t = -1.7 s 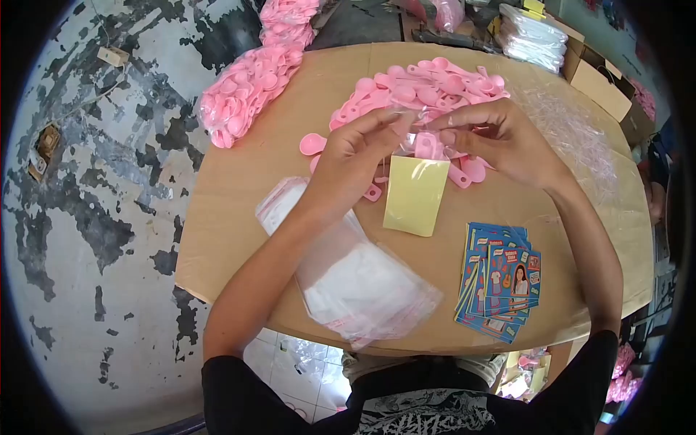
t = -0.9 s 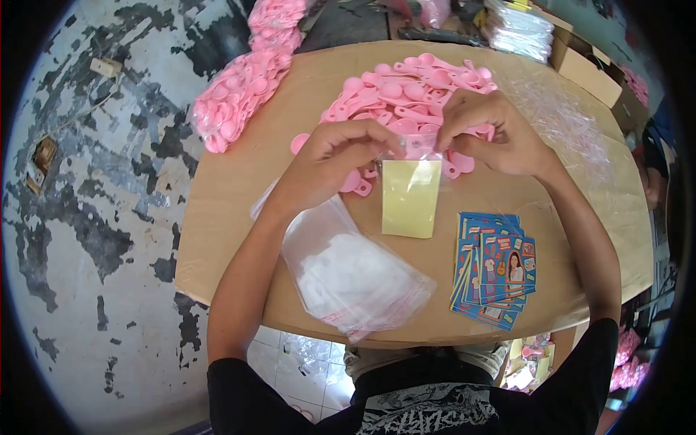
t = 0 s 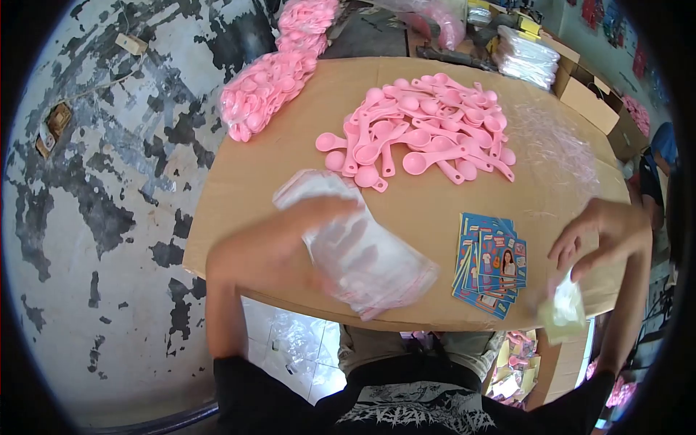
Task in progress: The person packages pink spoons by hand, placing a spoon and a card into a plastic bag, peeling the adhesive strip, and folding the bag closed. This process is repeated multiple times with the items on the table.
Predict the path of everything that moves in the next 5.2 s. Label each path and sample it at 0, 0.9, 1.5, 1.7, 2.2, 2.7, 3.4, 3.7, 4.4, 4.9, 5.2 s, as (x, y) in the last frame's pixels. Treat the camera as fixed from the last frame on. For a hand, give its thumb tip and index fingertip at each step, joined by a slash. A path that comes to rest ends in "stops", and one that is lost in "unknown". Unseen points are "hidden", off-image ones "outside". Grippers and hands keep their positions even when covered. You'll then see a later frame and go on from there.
clear plastic bag: hidden (447, 203) (424, 128) (405, 134) (407, 139) (427, 152) (480, 195) (470, 188) (365, 107) (358, 100) (384, 119)
blue picture card with yellow back: (502, 261) (502, 261) (490, 248) (482, 210) (472, 184) (466, 201) (456, 194) (440, 185) (337, 109) (321, 104) (353, 123)
pink plastic spoon: hidden hidden hidden hidden hidden hidden hidden hidden hidden (458, 108) (430, 124)
left hand: (334, 284)/(358, 207) (371, 343)/(382, 273) (436, 127)/(440, 115) (431, 139)/(430, 127) (440, 150)/(433, 136) (457, 173)/(450, 150) (488, 205)/(474, 141) (482, 235)/(486, 192) (382, 107)/(373, 84) (353, 90)/(349, 73) (381, 109)/(388, 91)
right hand: (573, 276)/(562, 261) (461, 181)/(453, 188) (510, 238)/(511, 228) (502, 206)/(500, 207) (489, 190)/(481, 187) (488, 207)/(484, 207) (489, 196)/(484, 209) (486, 189)/(500, 213) (451, 165)/(440, 147) (466, 120)/(460, 119) (470, 114)/(437, 127)

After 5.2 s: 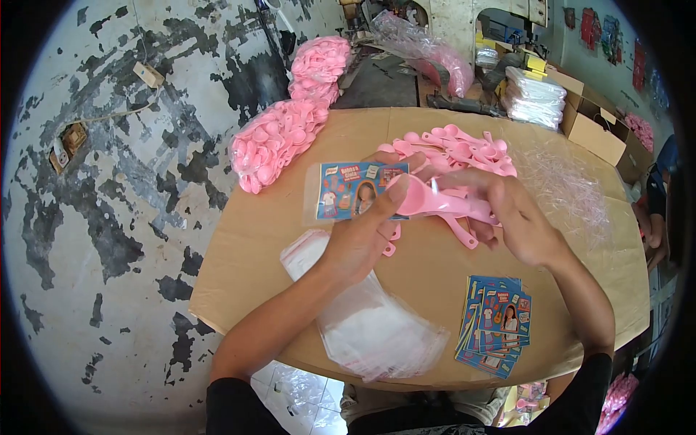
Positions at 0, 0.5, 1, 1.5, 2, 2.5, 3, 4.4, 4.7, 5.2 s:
clear plastic bag: (391, 194) (513, 170) (455, 220) (457, 250) (448, 270) (453, 272) (450, 283) (453, 279) (454, 281) (452, 288)
blue picture card with yellow back: (361, 191) (495, 175) (458, 260) (459, 280) (446, 297) (448, 301) (447, 307) (450, 305) (450, 309) (450, 314)
pink plastic spoon: (437, 201) (511, 178) (450, 226) (446, 246) (437, 259) (443, 260) (444, 267) (440, 264) (441, 268) (443, 273)
left hand: (389, 183)/(396, 159) (413, 193)/(403, 168) (461, 267)/(474, 243) (436, 212)/(441, 189) (433, 233)/(442, 216) (439, 234)/(452, 218) (443, 247)/(452, 235) (444, 238)/(455, 223) (446, 243)/(455, 230) (445, 253)/(454, 247)
right hand: (479, 192)/(445, 201) (549, 159)/(551, 153) (483, 183)/(473, 173) (469, 203)/(466, 184) (461, 220)/(459, 207) (487, 207)/(483, 191) (466, 231)/(473, 218) (480, 223)/(470, 208) (468, 229)/(466, 215) (465, 236)/(475, 224)

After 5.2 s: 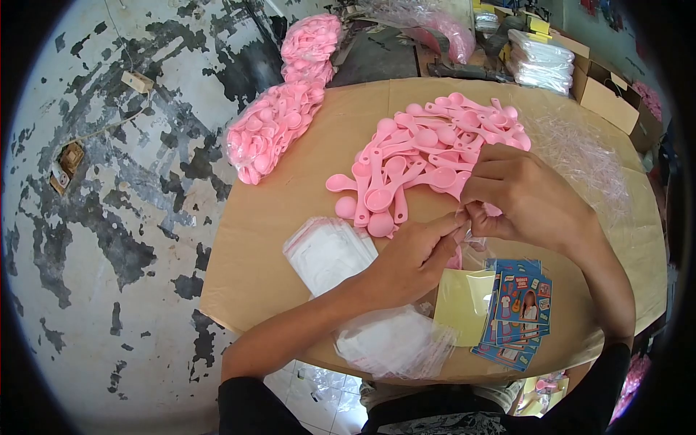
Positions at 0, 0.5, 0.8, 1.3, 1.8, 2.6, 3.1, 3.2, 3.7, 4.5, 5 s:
clear plastic bag: (465, 278) (465, 279) (470, 245) (463, 221) (442, 217) (443, 229) (442, 230) (445, 218) (575, 356) hidden hidden
blue picture card with yellow back: (463, 308) (464, 307) (470, 281) (463, 248) (442, 236) (442, 241) (440, 241) (443, 230) (576, 362) hidden hidden
pink plastic spoon: (455, 261) (454, 261) (454, 239) (446, 205) (433, 194) (450, 189) (431, 186) (430, 178) (555, 344) hidden hidden
clear plastic bag: hidden hidden hidden hidden hidden hidden hidden hidden hidden (440, 277) (445, 160)
thin adhesive backing strip: hidden (460, 209) (541, 114) hidden hidden hidden hidden hidden hidden hidden hidden
left hand: (456, 238)/(466, 230) (454, 239)/(465, 229) (447, 205)/(461, 188) (433, 185)/(450, 176) (416, 175)/(430, 158) (423, 187)/(435, 187) (428, 196)/(416, 194) (430, 196)/(415, 190) (377, 177)/(383, 143) (362, 359)/(365, 350) (456, 133)/(475, 128)
right hand: (478, 219)/(488, 205) (479, 220)/(482, 203) (550, 119)/(551, 108) (506, 173)/(490, 146) (455, 200)/(442, 186) (491, 195)/(475, 197) (505, 188)/(487, 190) (509, 172)/(488, 154) (590, 323)/(580, 303) (451, 265)/(452, 264) (535, 304)/(531, 267)

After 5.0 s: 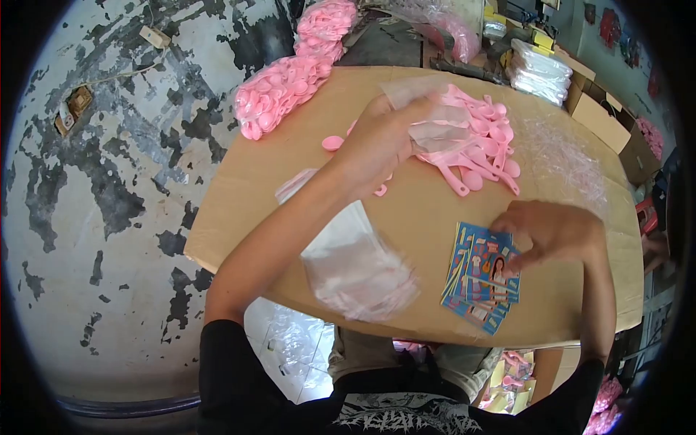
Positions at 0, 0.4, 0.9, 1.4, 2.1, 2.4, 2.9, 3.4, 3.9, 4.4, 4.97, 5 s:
clear plastic bag: (426, 114) (400, 128) (411, 145) (403, 136) (395, 123) (378, 114) (404, 117) (416, 124) (418, 141) (386, 115) (379, 111) (378, 111)
blue picture card with yellow back: (495, 264) (484, 227) (470, 171) (461, 172) (443, 165) (436, 157) (429, 137) (418, 128) (389, 133) (356, 111) (351, 110) (351, 110)
left hand: (436, 90)/(454, 96) (420, 118)/(429, 118) (429, 133)/(440, 134) (423, 125)/(435, 126) (416, 118)/(427, 114) (406, 108)/(418, 110) (410, 108)/(431, 113) (411, 106)/(420, 88) (439, 155)/(432, 109) (403, 109)/(392, 89) (394, 108)/(381, 86) (392, 108)/(379, 86)
right hand: (505, 263)/(501, 228) (494, 239)/(496, 227) (471, 176)/(462, 173) (459, 175)/(451, 177) (443, 172)/(442, 179) (436, 165)/(440, 173) (445, 147)/(431, 145) (436, 143)/(425, 144) (452, 134)/(440, 148) (464, 146)/(465, 138) (480, 127)/(466, 110) (482, 126)/(467, 107)

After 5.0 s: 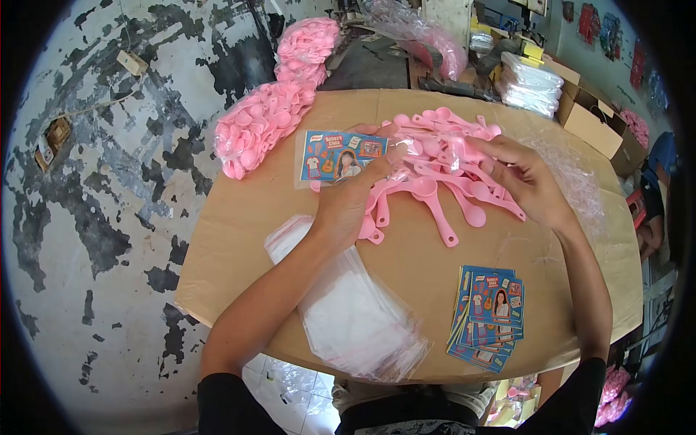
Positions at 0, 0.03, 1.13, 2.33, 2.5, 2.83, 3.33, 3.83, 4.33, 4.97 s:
clear plastic bag: (375, 158) (375, 157) (437, 181) (440, 222) (438, 226) (425, 208) (422, 206) (418, 212) (431, 208) (435, 209)
blue picture card with yellow back: (344, 157) (343, 156) (431, 203) (438, 250) (435, 248) (426, 226) (420, 227) (417, 233) (430, 217) (432, 219)
pink plastic spoon: (484, 156) (485, 155) (438, 172) (458, 210) (458, 211) (428, 185) (422, 188) (432, 191) (442, 177) (447, 183)
thin adhesive backing strip: hidden hidden hidden hidden (441, 165) (603, 133) hidden hidden hidden hidden
left hand: (393, 156)/(376, 126) (391, 155)/(374, 126) (457, 230)/(449, 182) (428, 192)/(430, 153) (428, 192)/(434, 154) (407, 167)/(415, 144) (408, 169)/(422, 165) (412, 166)/(430, 159) (422, 178)/(434, 169) (424, 204)/(405, 195)
right hand: (487, 169)/(471, 149) (488, 169)/(471, 146) (458, 126)/(450, 116) (451, 165)/(454, 152) (458, 156)/(461, 143) (585, 105)/(588, 119) (526, 134)/(513, 125) (433, 192)/(425, 181) (464, 182)/(450, 171) (479, 179)/(458, 154)

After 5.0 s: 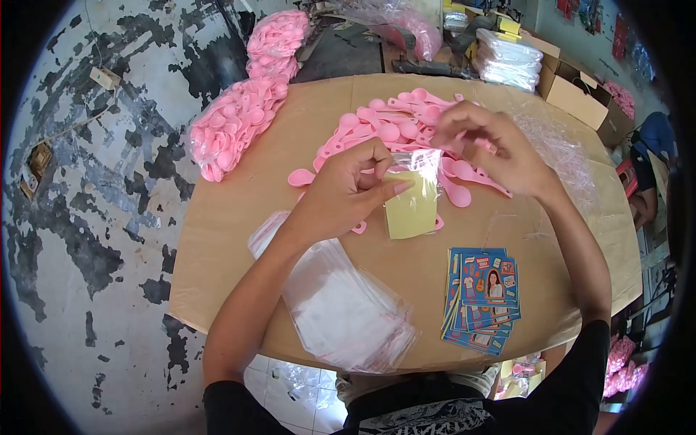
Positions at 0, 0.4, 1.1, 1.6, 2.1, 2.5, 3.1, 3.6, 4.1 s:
clear plastic bag: (413, 194) (515, 266) hidden hidden hidden hidden hidden hidden hidden
blue picture card with yellow back: (411, 203) (518, 274) hidden hidden hidden hidden hidden hidden hidden
pink plastic spoon: (424, 165) (516, 209) hidden hidden hidden hidden hidden hidden hidden
clear plastic bag: hidden hidden (315, 295) (425, 269) (383, 173) (333, 144) (284, 133) (280, 129) (349, 144)
blue picture card with yellow back: (488, 279) (488, 279) (488, 279) (488, 279) (486, 240) (452, 225) (382, 120) (366, 129) (354, 150)
blue picture card with yellow back: hidden hidden hidden hidden (479, 252) (445, 250) (451, 232) stops
left hand: (402, 189)/(381, 182) (346, 141)/(345, 115) (322, 352)/(327, 340) (412, 271)/(429, 255) (403, 152)/(408, 145) (334, 130)/(355, 126) (286, 117)/(313, 108) (302, 122)/(311, 108) (354, 149)/(358, 136)
right hand: (459, 159)/(433, 134) (530, 241)/(504, 202) (368, 303)/(383, 296) (442, 265)/(436, 264) (499, 246)/(492, 235) (467, 227)/(461, 215) (386, 125)/(377, 127) (375, 146)/(371, 141) (373, 158)/(366, 162)

